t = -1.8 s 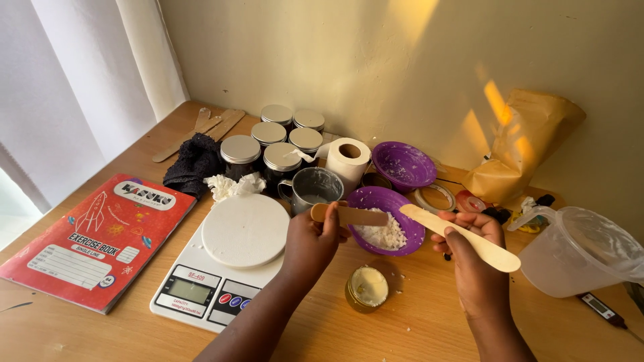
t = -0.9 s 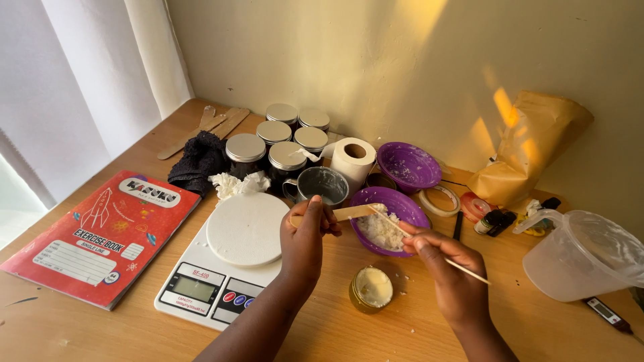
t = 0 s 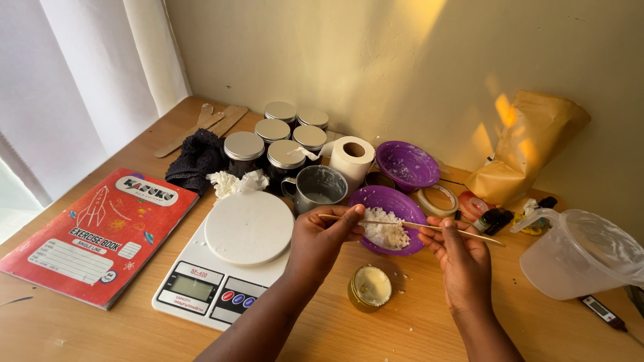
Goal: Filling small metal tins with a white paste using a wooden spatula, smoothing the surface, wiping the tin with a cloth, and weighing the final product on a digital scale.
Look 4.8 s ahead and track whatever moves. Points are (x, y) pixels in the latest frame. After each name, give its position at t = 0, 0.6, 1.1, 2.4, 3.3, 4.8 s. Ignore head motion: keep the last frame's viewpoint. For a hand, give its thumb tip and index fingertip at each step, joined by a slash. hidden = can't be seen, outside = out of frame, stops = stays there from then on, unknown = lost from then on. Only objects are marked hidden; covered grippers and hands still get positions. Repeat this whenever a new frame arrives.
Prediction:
wooden spatula: (446, 229) (447, 236) (459, 238) (434, 266) (414, 263) (422, 292)
small gold tin of white paste: (369, 288) (369, 288) (369, 288) (385, 298) (373, 304) (386, 308)
left hand: (362, 210)/(362, 216) (343, 205)/(355, 210) (328, 198)/(343, 206) (383, 328)/(382, 276) (359, 330)/(374, 281) (377, 335)/(385, 303)
right hand: (449, 223)/(442, 224) (445, 228)/(432, 231) (455, 238)/(450, 221) (476, 235)/(453, 233) (451, 227)/(431, 224) (471, 302)/(438, 306)

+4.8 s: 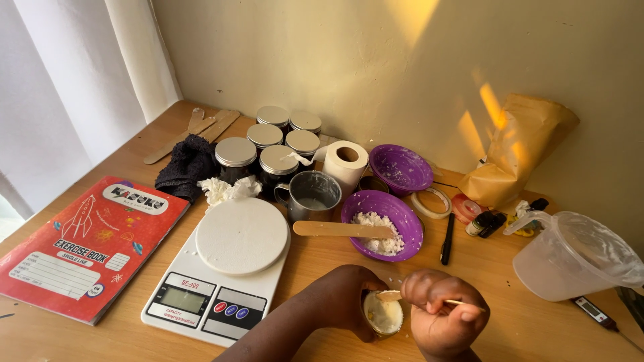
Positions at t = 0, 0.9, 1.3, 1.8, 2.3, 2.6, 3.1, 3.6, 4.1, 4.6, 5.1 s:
wooden spatula: (418, 298) (420, 262) stops
small gold tin of white paste: (382, 313) (380, 304) (370, 284) stops
dark knitted cloth: (187, 167) (187, 167) (187, 167) (187, 167) (198, 152) (198, 147) (307, 95) (490, 188) (534, 288) (520, 324) (483, 277)
left hand: (373, 341)/(381, 308) (374, 332)/(373, 302) (377, 340)/(348, 286) (275, 213)/(276, 214) (203, 156)/(177, 155) (194, 140)/(184, 142) (299, 118)/(292, 102) (537, 230)/(513, 190) (549, 354)/(545, 345) (345, 248)/(355, 264) (389, 320)/(352, 256)
right hand: (467, 309)/(434, 312) (459, 229)/(444, 220) (462, 235)/(497, 217) (312, 204)/(296, 198) (224, 168)/(230, 160) (230, 169)/(233, 158) (327, 121)/(296, 105) (502, 262)/(508, 231) (611, 284)/(571, 260) (560, 303)/(552, 298) (470, 294)/(493, 266)

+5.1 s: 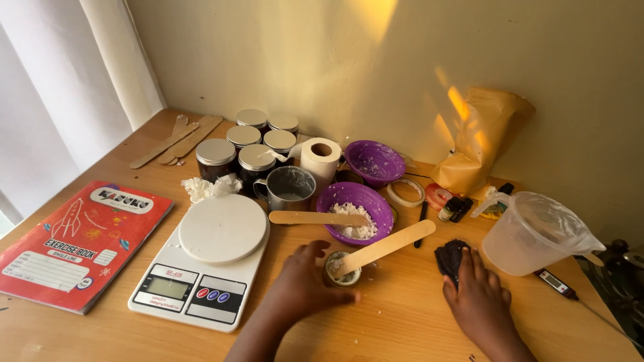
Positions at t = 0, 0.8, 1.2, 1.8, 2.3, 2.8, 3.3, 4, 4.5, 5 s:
wooden spatula: (386, 246) (375, 235) (361, 214) (364, 213) (372, 213) (406, 208) (390, 188) (441, 259) (442, 281) (437, 282)
small gold tin of white paste: (341, 270) (335, 265) (324, 252) (326, 252) (331, 245) (360, 235) (344, 209) (384, 257) (393, 279) (382, 279)
dark knitted cloth: (454, 261) (504, 276) (429, 275) (386, 282) (388, 308) (385, 308) (340, 298) (328, 304) (326, 308) (324, 313)
left hand: (360, 301)/(328, 247) (349, 284)/(334, 259) (343, 266)/(323, 243) (346, 266)/(321, 235) (350, 261)/(330, 235) (376, 250)/(357, 225) (360, 227)/(340, 201) (392, 281)/(385, 250) (387, 303)/(387, 267) (355, 272)/(332, 233)
right hand: (444, 278)/(464, 251) (510, 280)/(515, 261) (416, 277)/(418, 265) (384, 308)/(371, 290) (383, 346)/(362, 315) (373, 320)/(376, 303) (329, 273)/(335, 263) (291, 337)/(285, 333) unknown

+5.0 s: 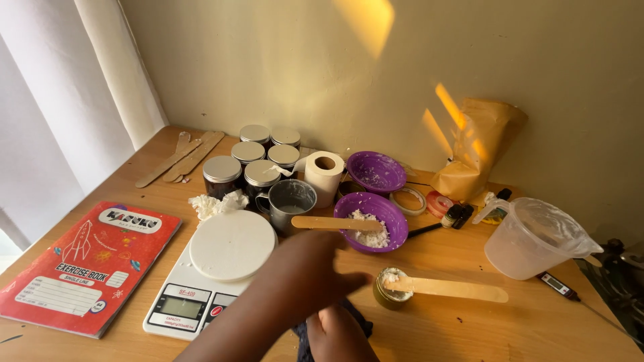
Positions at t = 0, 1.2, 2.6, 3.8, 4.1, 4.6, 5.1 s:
dark knitted cloth: (337, 324) (300, 302) (226, 292) (217, 285) (189, 275) (195, 257) (195, 257)
white digital kitchen scale: (214, 275) (231, 275) (191, 155) (182, 164) (197, 168) (153, 137) (156, 141)
left hand: (368, 283)/(342, 245) (214, 283)/(216, 284) (158, 161)/(155, 166) (142, 172)/(158, 149) (162, 174)/(154, 188) (109, 149)/(114, 155) (113, 157)/(107, 159)
right hand: (309, 301)/(309, 277) (306, 285)/(302, 286) (235, 262)/(237, 255) (246, 288)/(247, 262) (220, 274)/(217, 250) (216, 195)/(215, 171) (239, 190)/(241, 170)

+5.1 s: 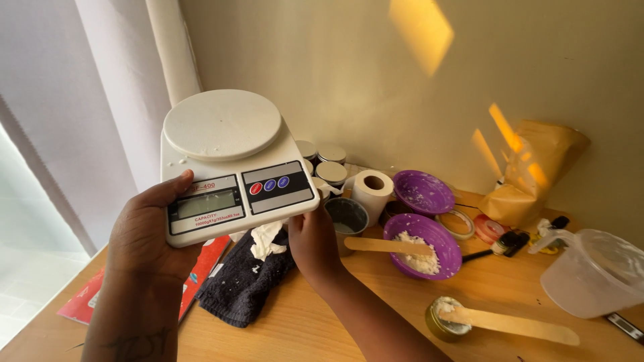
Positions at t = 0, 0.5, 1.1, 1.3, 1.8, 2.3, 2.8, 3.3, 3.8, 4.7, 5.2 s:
wooden spatula: (511, 325) (511, 325) (511, 325) (511, 325) (511, 325) (511, 325) (511, 325) (511, 325) (518, 334) (527, 329) (537, 285)
small gold tin of white paste: (448, 319) (448, 319) (448, 319) (448, 319) (448, 319) (448, 319) (448, 319) (448, 319) (452, 319) (459, 318) (454, 295)
white digital kitchen scale: (233, 163) (270, 188) (302, 215) (308, 235) (302, 313) (336, 331) (329, 310) (336, 312) stops
small piece of white tissue: (268, 239) (399, 316) (369, 339) (356, 296) (411, 337) outside (492, 296) (467, 287) (511, 319) (478, 270) (484, 310)
left hand: (194, 178)/(189, 180) (233, 202)/(232, 200) (272, 229)/(270, 227) (276, 246)/(270, 246) (257, 320)/(267, 319) (299, 341)/(308, 350) (306, 318)/(279, 291) (421, 322)/(398, 320) (434, 326)/(443, 320) (474, 340)/(448, 305) (475, 319)/(437, 280)
right hand: (297, 209)/(299, 190) (402, 265)/(398, 259) outside/(371, 327) (369, 307)/(353, 288) unknown

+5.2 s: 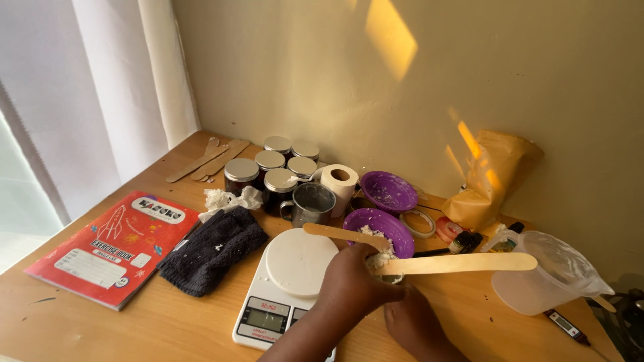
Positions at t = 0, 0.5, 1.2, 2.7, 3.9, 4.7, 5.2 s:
wooden spatula: (458, 263) (450, 310) (431, 341) (419, 339) (430, 294) (438, 299) (435, 300)
small gold tin of white paste: (385, 269) (383, 300) (395, 315) (368, 302) (375, 299) (378, 304) (379, 306)
small piece of white tissue: (437, 304) (437, 348) (474, 292) (429, 266) stops
left hand: (403, 293)/(380, 261) (393, 321)/(380, 296) (402, 342)/(391, 289) (375, 330)/(353, 276) (384, 322)/(369, 269) (377, 329)/(380, 302) (378, 332)/(382, 299)
right hand: (390, 303)/(377, 294) outside (489, 303)/(475, 291) (486, 348)/(463, 326) (445, 268)/(438, 256) (466, 285)/(439, 300) (447, 283)/(433, 302)

